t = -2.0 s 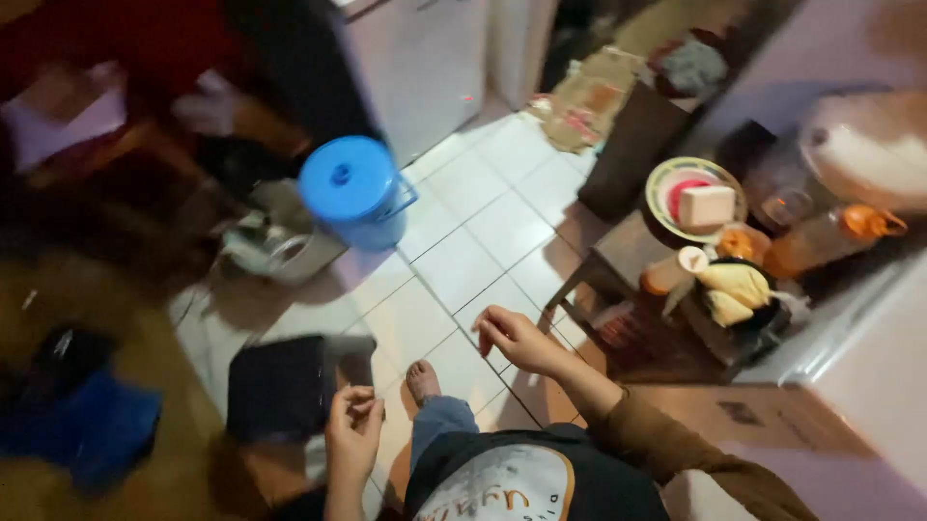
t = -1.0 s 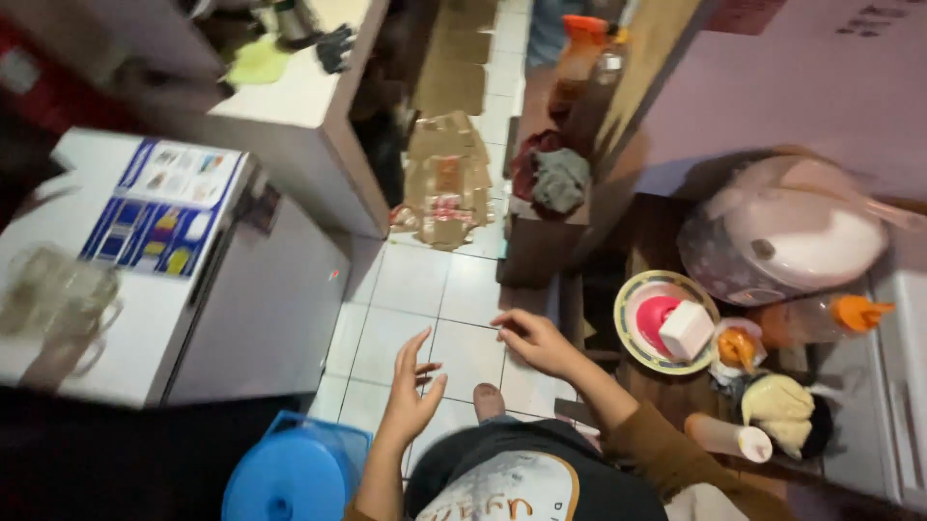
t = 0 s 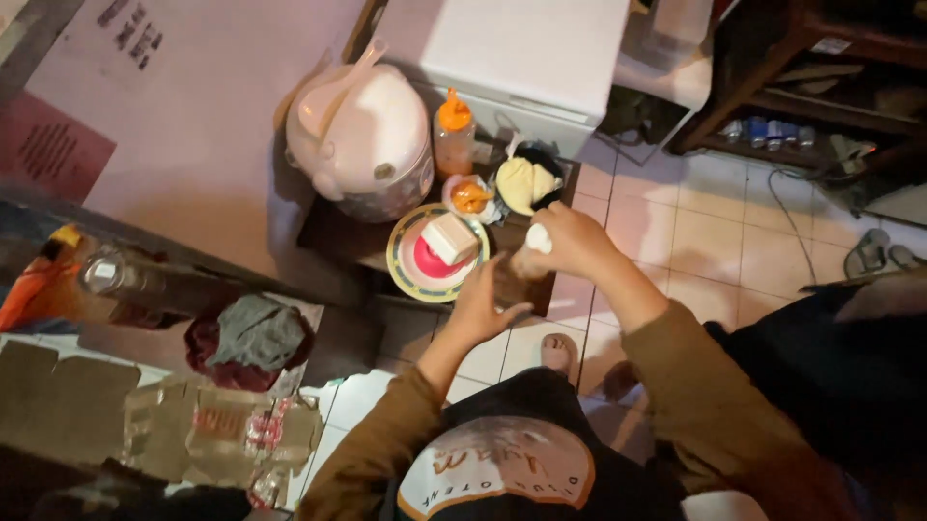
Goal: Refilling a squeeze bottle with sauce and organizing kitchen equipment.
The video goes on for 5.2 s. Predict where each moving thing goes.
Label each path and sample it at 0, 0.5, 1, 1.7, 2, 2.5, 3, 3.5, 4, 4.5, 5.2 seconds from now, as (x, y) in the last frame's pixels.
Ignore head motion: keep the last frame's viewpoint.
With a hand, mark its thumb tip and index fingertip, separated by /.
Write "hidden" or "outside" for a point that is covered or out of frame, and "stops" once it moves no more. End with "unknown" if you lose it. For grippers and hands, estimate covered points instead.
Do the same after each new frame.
small translucent squeeze bottle: (529, 260) (611, 174) (624, 152) (626, 56) (649, 27) (577, 10) (560, 22) stops
white nozzle cap: (539, 237) (615, 146) (621, 121) (644, 4) outside outside stops
large orange sauce bottle: (455, 146) (455, 146) (455, 146) (455, 146) (455, 146) (455, 146) (457, 142) (443, 155) (507, 105) (515, 167) (549, 201)
orange nozzle cap: (453, 113) (453, 113) (453, 113) (453, 113) (453, 113) (453, 113) (457, 106) (441, 110) outside (524, 100) (592, 161)
left hand: (530, 307)/(503, 252) (644, 195)/(617, 159) (651, 167)/(627, 148) (650, 67)/(626, 51) (668, 20)/(658, 18) (597, 14)/outside (478, 82)/(439, 86) (454, 108)/(437, 85) outside (521, 106)/(510, 90) (631, 160)/(573, 134)
right hand: (526, 263)/(537, 228) (590, 159)/(591, 136) (680, 118)/(638, 34) (661, 21)/(631, 0) outside (560, 9)/outside outside (448, 167)/(433, 153) (543, 84)/(489, 42) (580, 133)/(507, 121) (621, 173)/(547, 184)

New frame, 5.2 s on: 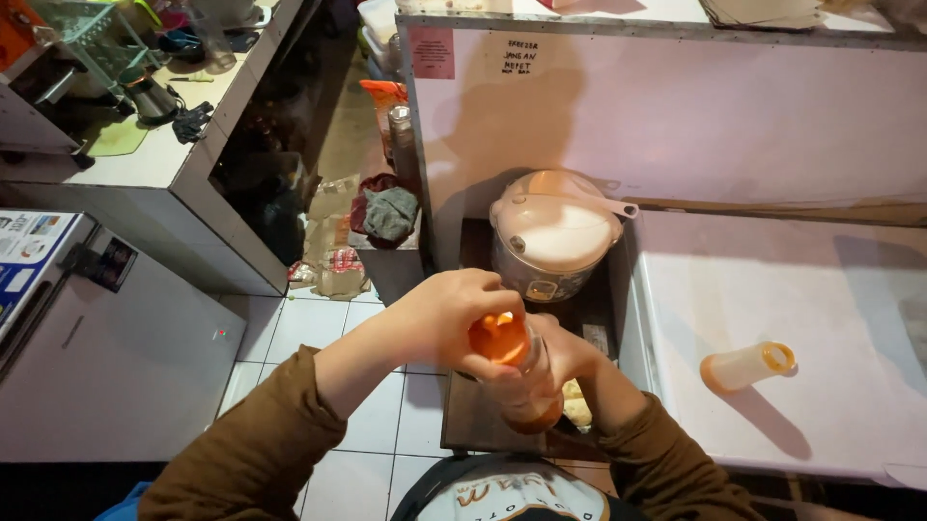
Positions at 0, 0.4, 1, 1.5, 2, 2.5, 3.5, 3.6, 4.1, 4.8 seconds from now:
small translucent squeeze bottle: (746, 366) (746, 366) (746, 366) (746, 366) (746, 366) (749, 360) (795, 332) (800, 330) (801, 334) (808, 329)
large orange sauce bottle: (523, 382) (517, 331) (548, 368) (802, 402) (915, 355) (923, 318) outside outside outside outside
orange nozzle cap: (498, 337) (499, 264) (570, 294) (725, 281) (809, 291) stops
left hand: (516, 382)/(523, 317) (523, 278)/(473, 238) (572, 277)/(560, 266) (662, 267)/(660, 273) (694, 306)/(683, 299) (764, 406)/(746, 326) (804, 362)/(792, 324) (810, 360)/(795, 322) (813, 363)/(797, 323) (811, 357)/(801, 330)
right hand: (524, 399)/(490, 326) (492, 341)/(507, 271) (520, 381)/(539, 305) (803, 439)/(859, 353) (888, 373)/(876, 321) (892, 312)/(860, 307) (925, 298)/(916, 275) outside/(919, 274) outside outside

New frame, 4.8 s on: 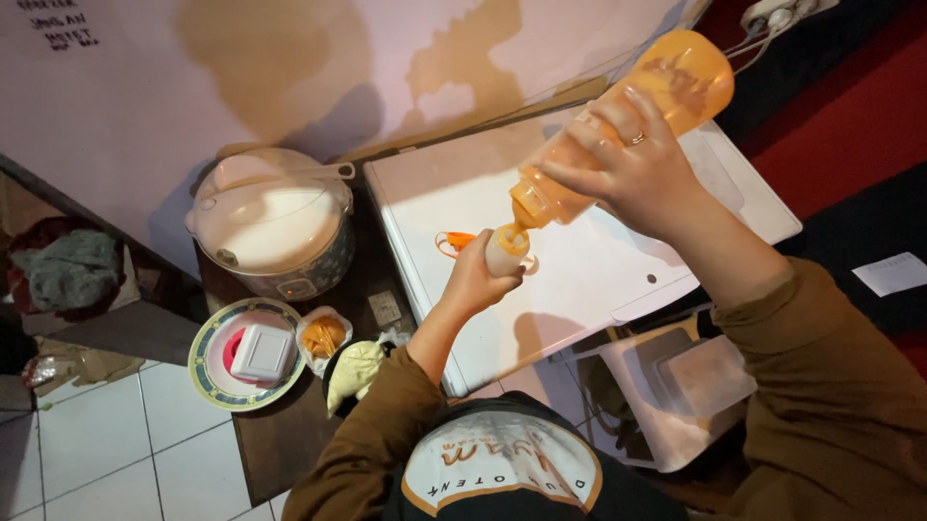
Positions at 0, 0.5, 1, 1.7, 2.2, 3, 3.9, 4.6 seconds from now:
small translucent squeeze bottle: (505, 252) (500, 249) (493, 242) (488, 237) (489, 236) (493, 236) stops
large orange sauce bottle: (623, 130) (618, 117) (616, 95) (618, 74) (627, 59) (631, 46) (627, 34) (627, 32)
left hand: (517, 275)/(506, 252) (521, 275)/(503, 244) (512, 264)/(495, 236) (507, 260)/(490, 233) (510, 259)/(493, 233) (514, 259)/(497, 231) (514, 251)/(500, 231) (516, 252)/(503, 232)
right hand: (599, 150)/(547, 161) (555, 160)/(541, 155) (561, 121)/(529, 140) (566, 100)/(525, 126) (573, 93)/(524, 120) (575, 94)/(521, 119) (556, 90)/(514, 118) (546, 104)/(517, 125)

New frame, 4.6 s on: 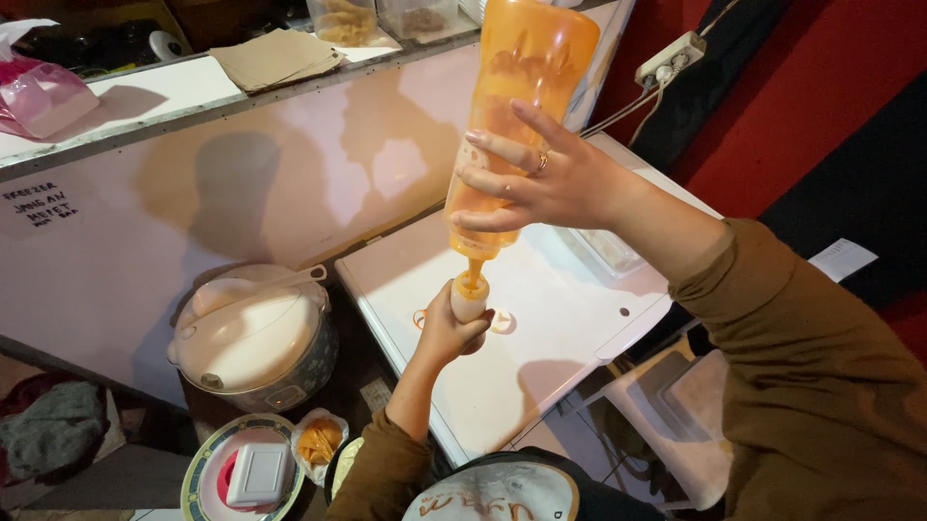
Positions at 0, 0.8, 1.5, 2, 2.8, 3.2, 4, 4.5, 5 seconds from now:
large orange sauce bottle: (521, 126) (524, 131) (526, 138) (528, 139) (526, 142) (523, 145) (523, 147) stops
right hand: (474, 189)/(451, 213) (492, 186)/(452, 219) (498, 183)/(455, 224) (506, 189)/(456, 229) (502, 194)/(457, 233) (503, 193)/(457, 237) (508, 195)/(457, 239) (503, 205)/(459, 243) (507, 205)/(459, 244)

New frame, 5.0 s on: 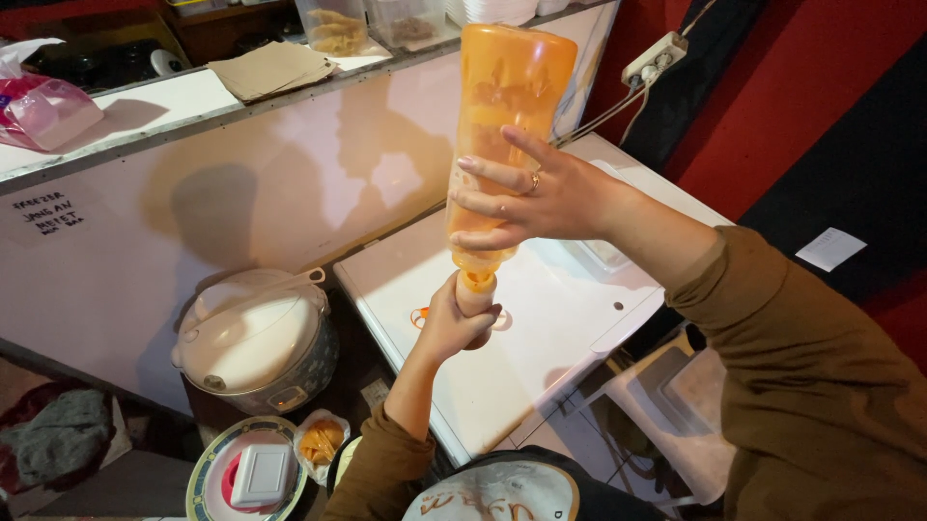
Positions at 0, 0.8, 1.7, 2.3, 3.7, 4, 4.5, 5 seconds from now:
small translucent squeeze bottle: (475, 294) (474, 298) (483, 336) (481, 351) (481, 354) (483, 358) (483, 356) (488, 350)
white nozzle cap: (503, 320) (503, 320) (503, 320) (503, 320) hidden hidden (478, 332) (486, 327)
large orange sauce bottle: (504, 145) (520, 170) (552, 267) (543, 271) (541, 257) stops
left hand: (497, 315)/(481, 288) (496, 320)/(480, 294) (504, 345)/(485, 323) (499, 352)/(485, 333) (497, 356)/(490, 333) (494, 371)/(488, 346) (503, 359)/(478, 335) (506, 363)/(496, 331)
right hand: (495, 196)/(449, 235) (501, 199)/(468, 224) (552, 302)/(516, 271) (541, 290)/(578, 247) (492, 338)/(481, 338) (494, 339)/(483, 353) (480, 366)/(485, 325) (488, 355)/(491, 321)

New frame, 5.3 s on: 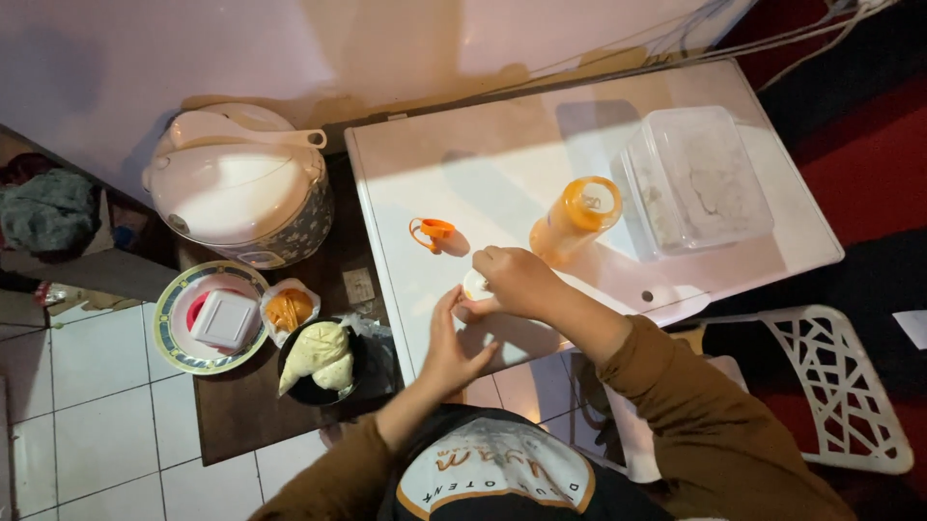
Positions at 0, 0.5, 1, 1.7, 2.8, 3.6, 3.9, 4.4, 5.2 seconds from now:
small translucent squeeze bottle: (472, 304) (481, 298) (483, 303) (479, 305) (337, 293) (348, 291) (353, 290) (353, 290) hidden
white nozzle cap: (477, 285) (484, 282) (484, 292) (480, 292) (342, 279) (338, 279) (336, 279) (336, 279) hidden
large orange sauce bottle: (575, 221) (575, 221) (575, 221) (575, 221) (575, 221) (575, 221) (575, 221) (589, 221) (318, 343)
orange nozzle cap: (435, 230) (435, 230) (435, 230) (435, 230) (435, 230) (457, 237) (622, 210) (601, 211) (318, 301)
left hand: (494, 346)/(458, 287) (505, 300)/(490, 274) (497, 325)/(498, 294) (492, 319)/(494, 291) (310, 315)/(283, 289) (368, 273)/(370, 253) (481, 262)/(481, 232) (607, 257)/(586, 192) (358, 348)/(317, 275)
right hand: (466, 313)/(487, 278) (471, 309)/(496, 273) (472, 321)/(491, 280) (469, 318)/(485, 280) (337, 295)/(346, 265) (459, 255)/(465, 249) (638, 218)/(638, 202) (608, 207)/(612, 203) (331, 326)/(304, 290)

